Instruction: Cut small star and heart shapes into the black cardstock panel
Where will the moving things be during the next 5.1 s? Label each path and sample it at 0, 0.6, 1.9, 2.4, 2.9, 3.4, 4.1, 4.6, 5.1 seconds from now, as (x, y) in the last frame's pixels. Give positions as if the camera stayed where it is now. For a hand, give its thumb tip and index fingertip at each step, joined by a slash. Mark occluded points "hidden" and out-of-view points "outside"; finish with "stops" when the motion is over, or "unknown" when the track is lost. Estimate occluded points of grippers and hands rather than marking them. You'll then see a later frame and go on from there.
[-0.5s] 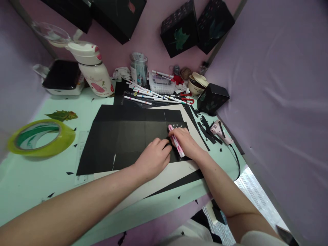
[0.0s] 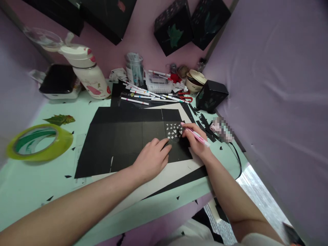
pink pen-style craft knife: (196, 135) (194, 138) (193, 155) (192, 155) (192, 155) (193, 157) (192, 155) stops
black cardstock box template with cutouts: (131, 141) (136, 141) (128, 154) (128, 153) (130, 153) (134, 152) stops
left hand: (168, 154)/(171, 147) (171, 156)/(174, 151) (171, 168)/(173, 166) stops
right hand: (185, 130)/(182, 127) (184, 137)/(179, 134) (181, 154)/(179, 153) stops

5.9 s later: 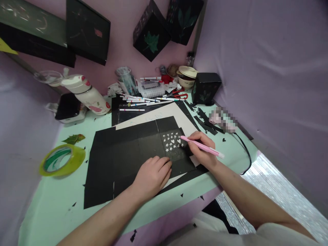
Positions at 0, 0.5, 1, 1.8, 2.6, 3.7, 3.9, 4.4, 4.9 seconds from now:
pink pen-style craft knife: (201, 146) (200, 146) (199, 146) (183, 131) (180, 139) (180, 138) (180, 138) (180, 137) (181, 142)
black cardstock box template with cutouts: (133, 159) (131, 160) (130, 159) (126, 152) stops
left hand: (170, 169)/(172, 165) (166, 164)/(165, 149) (173, 174)/(174, 165) (171, 169)/(168, 157) (169, 167)/(169, 157) (167, 165)/(168, 157) stops
right hand: (190, 142)/(189, 142) (189, 142)/(188, 141) (188, 142)/(184, 139) (170, 133)/(168, 134) (168, 143)/(171, 144) (168, 143)/(171, 143) (168, 143)/(171, 143) (168, 142)/(173, 143) (168, 146)/(167, 146)

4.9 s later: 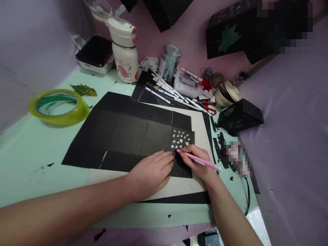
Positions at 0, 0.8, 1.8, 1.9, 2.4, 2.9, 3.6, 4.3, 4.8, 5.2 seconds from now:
pink pen-style craft knife: (198, 160) (199, 163) (190, 172) (190, 171) (191, 173) (190, 175) (189, 178) (207, 162) (202, 149) (201, 152)
right hand: (181, 155)/(180, 155) (182, 154)/(183, 158) (179, 155)/(178, 157) (179, 155)/(177, 157) (179, 155)/(179, 159) (179, 156)/(178, 161) (178, 159)/(179, 166) (189, 151)/(190, 151) (183, 148)/(183, 148) (183, 153)/(182, 152)

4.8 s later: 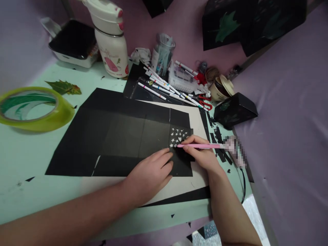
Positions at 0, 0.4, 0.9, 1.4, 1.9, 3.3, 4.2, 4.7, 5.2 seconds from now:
pink pen-style craft knife: (201, 146) (201, 149) (200, 150) (200, 150) (200, 149) (201, 150) (200, 150) (200, 153) (201, 155)
right hand: (183, 147)/(182, 146) (183, 152)/(182, 151) (182, 153)/(180, 152) (182, 152)/(180, 152) (182, 151)/(182, 152) (182, 152)/(183, 152) (182, 151)/(182, 152) (181, 150)/(180, 150) (182, 151)/(183, 154)

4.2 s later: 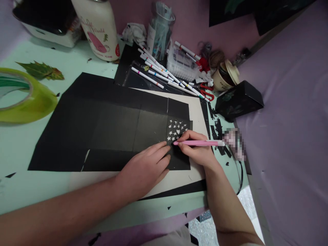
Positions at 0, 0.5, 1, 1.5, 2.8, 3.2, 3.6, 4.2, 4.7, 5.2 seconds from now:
pink pen-style craft knife: (199, 143) (199, 146) (199, 149) (195, 163) (203, 138) (197, 135) (196, 143) (195, 141) (195, 140) (197, 144)
right hand: (180, 145)/(179, 145) (179, 144)/(177, 143) (180, 144)/(180, 148) (178, 147)/(176, 150) (181, 140)/(180, 136) (178, 140)/(177, 140) (177, 146)/(180, 145) (176, 146)/(179, 145) (176, 143)/(177, 144) (176, 144)/(178, 148)

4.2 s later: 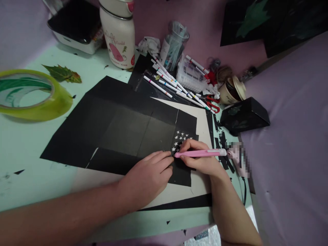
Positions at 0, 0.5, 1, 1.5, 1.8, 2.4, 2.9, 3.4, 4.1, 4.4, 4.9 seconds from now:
pink pen-style craft knife: (200, 154) (201, 152) (202, 157) (202, 167) (201, 167) (207, 164) (205, 154) (200, 152) (199, 151) (200, 151) (202, 156)

